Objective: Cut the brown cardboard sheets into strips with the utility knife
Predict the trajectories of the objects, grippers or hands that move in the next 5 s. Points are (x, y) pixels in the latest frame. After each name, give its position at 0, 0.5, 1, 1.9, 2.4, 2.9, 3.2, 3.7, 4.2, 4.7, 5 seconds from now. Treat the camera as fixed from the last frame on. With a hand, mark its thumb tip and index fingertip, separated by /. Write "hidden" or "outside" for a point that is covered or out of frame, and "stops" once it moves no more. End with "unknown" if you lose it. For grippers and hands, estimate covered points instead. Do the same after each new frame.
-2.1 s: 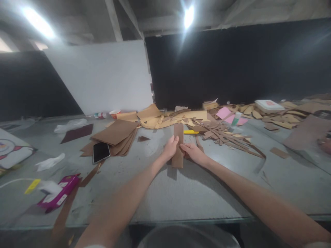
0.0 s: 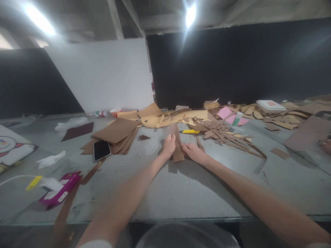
brown cardboard strip: (177, 143) (182, 145) (170, 141) (173, 149) stops
yellow utility knife: (190, 132) (190, 132) (190, 132) (190, 132) (188, 132) (191, 149) (193, 178) (191, 174) stops
left hand: (174, 133)/(174, 140) (177, 135)/(178, 141) (166, 133)/(169, 137) (176, 141)/(176, 136) (175, 143)/(178, 138) (174, 141)/(177, 139) (175, 141)/(177, 139) (180, 141)/(178, 140) (185, 152)/(177, 141) (186, 153)/(177, 141) (183, 151)/(178, 141)
right hand: (179, 145)/(185, 154) (183, 138)/(188, 146) (177, 150)/(181, 160) (179, 159)/(182, 161) (189, 134)/(189, 133) (191, 151)/(192, 150) (198, 182)/(197, 180) (193, 178)/(189, 171) stops

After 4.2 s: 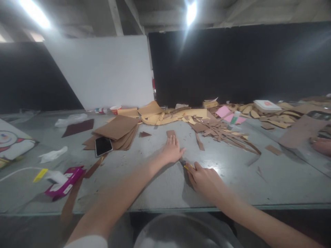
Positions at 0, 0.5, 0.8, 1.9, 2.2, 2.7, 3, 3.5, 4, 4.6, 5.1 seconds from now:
right hand: (193, 172)/(188, 165) (193, 172)/(188, 164) (193, 171)/(188, 164) (191, 170)/(189, 164) (193, 170)/(189, 162) (194, 170)/(189, 162) (193, 169)/(190, 162) (195, 168)/(190, 162) (195, 167)/(191, 162) stops

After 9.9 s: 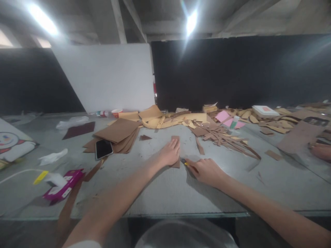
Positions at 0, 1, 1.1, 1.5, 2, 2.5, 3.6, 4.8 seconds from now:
yellow utility knife: (188, 166) (189, 163) (188, 162) (188, 160) (188, 159) (189, 159) (188, 157) (189, 156)
right hand: (189, 166)/(186, 161) (189, 163)/(187, 160) (189, 162)/(187, 159) (189, 161)/(187, 159) (189, 160)/(187, 157) (188, 159)/(187, 156) (188, 156)/(186, 153) (192, 159)/(187, 150)

